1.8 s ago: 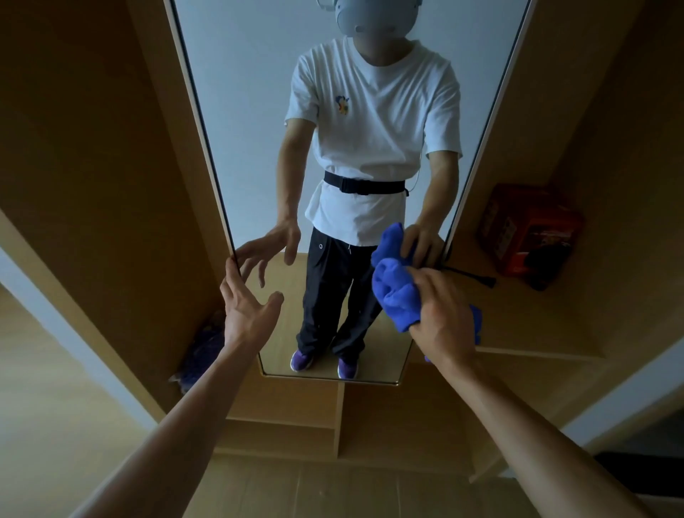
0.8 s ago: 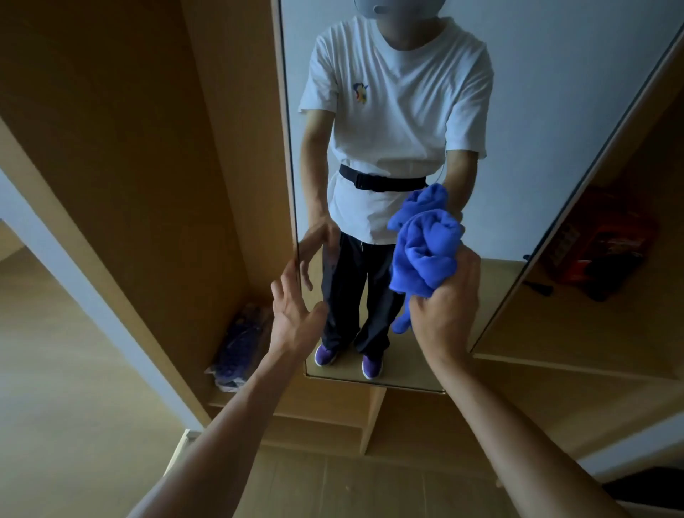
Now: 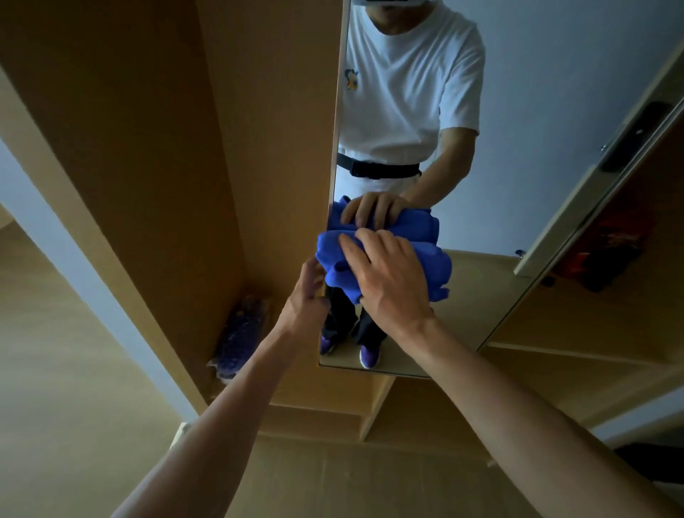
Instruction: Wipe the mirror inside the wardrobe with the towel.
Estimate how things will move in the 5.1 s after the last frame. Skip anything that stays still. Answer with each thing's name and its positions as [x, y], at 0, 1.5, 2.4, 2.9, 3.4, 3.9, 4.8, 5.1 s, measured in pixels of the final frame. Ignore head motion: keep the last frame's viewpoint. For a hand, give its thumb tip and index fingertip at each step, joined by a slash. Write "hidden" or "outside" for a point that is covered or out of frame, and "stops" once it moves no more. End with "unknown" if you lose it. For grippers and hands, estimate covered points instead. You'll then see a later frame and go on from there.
blue towel: [383, 265] [424, 314] [446, 318] [495, 300] [492, 327] [523, 308] [522, 290] [505, 284]
left hand: [321, 308]/[333, 259] [346, 323]/[322, 262] [347, 321]/[320, 267] [358, 319]/[319, 273] [352, 324]/[317, 276] [353, 327]/[315, 281] [352, 314]/[319, 270] [353, 316]/[322, 272]
right hand: [365, 269]/[351, 236] [408, 314]/[393, 291] [425, 322]/[413, 296] [470, 305]/[462, 276] [479, 335]/[462, 303] [498, 313]/[495, 281] [520, 298]/[537, 283] [502, 296]/[523, 281]

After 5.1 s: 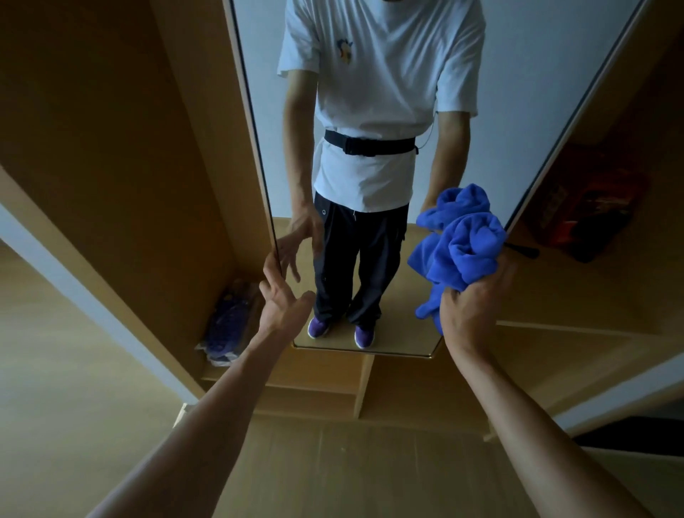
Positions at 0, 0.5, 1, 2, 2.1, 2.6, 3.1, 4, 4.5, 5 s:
blue towel: [460, 255] [346, 255] [321, 275] [328, 310] [335, 302] [339, 310] [348, 294] [340, 308] [350, 305] [372, 289]
left hand: [309, 294]/[276, 251] [294, 310]/[275, 255] [266, 315]/[281, 266] [278, 315]/[284, 269] [284, 321]/[285, 270] [290, 317]/[284, 275] [299, 325]/[293, 286] [305, 322]/[286, 278] [308, 319]/[294, 274] [314, 308]/[292, 277]
right hand: [456, 268]/[479, 251] [350, 261]/[367, 237] [312, 296]/[295, 248] [311, 322]/[298, 288] [322, 315]/[305, 277] [323, 319]/[308, 289] [340, 302]/[323, 277] [332, 310]/[315, 296] [336, 303]/[325, 295] [356, 290]/[338, 271]

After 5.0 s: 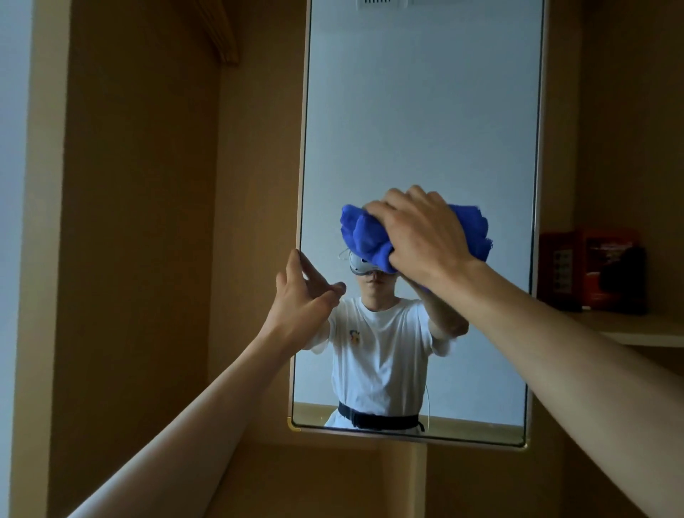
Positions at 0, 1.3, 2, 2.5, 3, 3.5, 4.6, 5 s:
blue towel: [413, 236] [446, 310] [475, 282] [500, 254] [505, 305] [511, 274] [499, 251] [398, 253]
left hand: [337, 294]/[311, 255] [350, 296]/[299, 252] [358, 297]/[296, 253] [353, 298]/[292, 255] [351, 303]/[294, 254] [352, 304]/[294, 255] [336, 289]/[299, 245] [332, 299]/[308, 251]
right hand: [393, 244]/[371, 214] [439, 311]/[414, 302] [451, 287]/[427, 264] [479, 251]/[463, 227] [482, 311]/[473, 275] [487, 271]/[482, 248] [496, 238]/[515, 225] [398, 251]/[408, 220]

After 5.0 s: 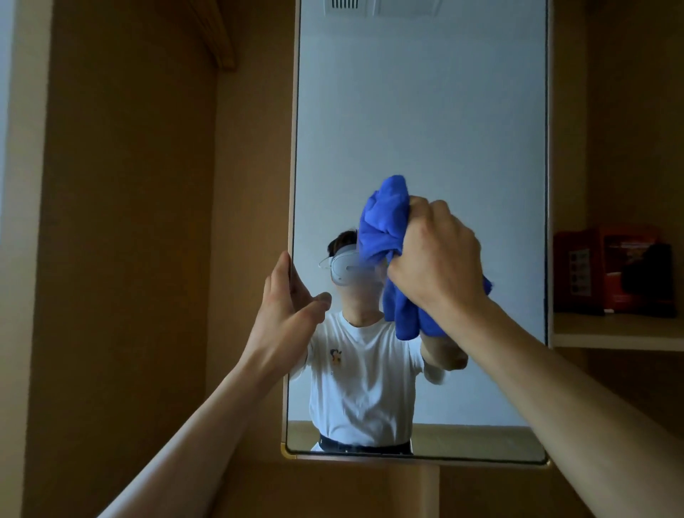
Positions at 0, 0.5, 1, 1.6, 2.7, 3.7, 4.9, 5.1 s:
blue towel: [401, 251] [328, 275] [356, 286] [364, 299] [402, 310] [443, 347] [487, 388] [504, 341]
left hand: [328, 303]/[302, 251] [314, 307]/[317, 273] [279, 326]/[297, 290] [262, 324]/[291, 312] [288, 322]/[292, 309] [327, 328]/[284, 307] [348, 347]/[283, 310] [341, 345]/[283, 309]
right hand: [401, 249]/[411, 214] [322, 268]/[315, 242] [333, 289]/[320, 275] [345, 309]/[326, 283] [387, 312]/[368, 293] [427, 351]/[401, 318] [460, 390]/[440, 358] [487, 345]/[468, 305]

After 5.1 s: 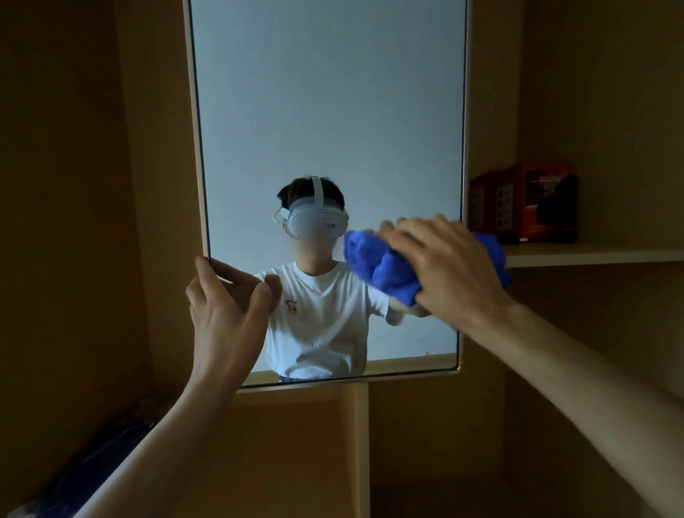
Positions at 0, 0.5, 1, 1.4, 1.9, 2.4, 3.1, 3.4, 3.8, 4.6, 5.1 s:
blue towel: [419, 266] [436, 301] [463, 253] [408, 259] [264, 284] [275, 295] [280, 332] [283, 355] [294, 369] [334, 384] [374, 322]
left hand: [264, 283]/[200, 251] [263, 292]/[200, 257] [259, 296]/[201, 258] [224, 301]/[202, 259] [207, 306]/[205, 269] [181, 314]/[212, 297] [185, 321]/[224, 309] [183, 322]/[224, 317] [206, 333]/[211, 312] [240, 346]/[204, 315] [262, 350]/[206, 320]
right hand: [405, 271]/[386, 234] [427, 305]/[413, 265] [458, 244]/[476, 218] [404, 251]/[419, 221] [276, 292]/[273, 255] [257, 295]/[241, 282] [262, 334]/[244, 307] [261, 368]/[247, 337] [263, 378]/[243, 357] [318, 397]/[290, 373] [358, 321]/[335, 295]

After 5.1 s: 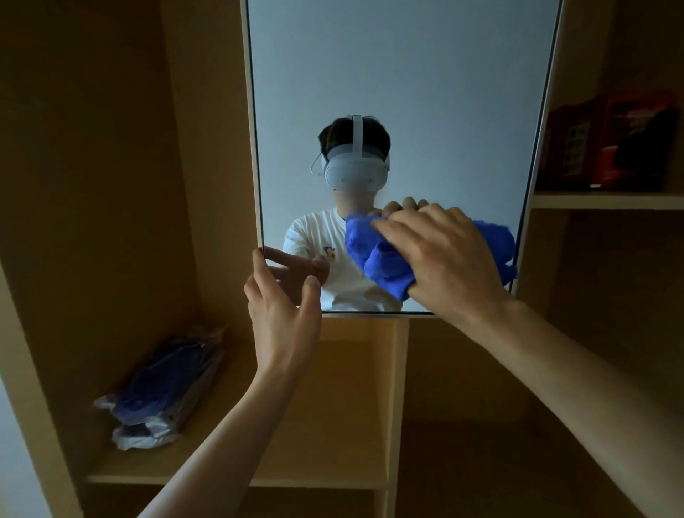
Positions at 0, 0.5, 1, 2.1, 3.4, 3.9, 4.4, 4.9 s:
blue towel: [425, 256] [436, 301] [463, 292] [489, 326] [384, 287] [284, 297] [319, 314] [319, 205]
left hand: [310, 277]/[256, 245] [316, 282]/[257, 248] [320, 292]/[258, 255] [317, 295]/[256, 255] [266, 285]/[255, 253] [230, 268]/[270, 260] [273, 271]/[267, 255] [264, 118]/[274, 126]
right hand: [408, 254]/[385, 227] [417, 303]/[392, 278] [443, 294]/[424, 266] [478, 328]/[470, 293] [387, 304]/[398, 268] [275, 296]/[290, 264] [311, 309]/[308, 289] [313, 210]/[298, 174]

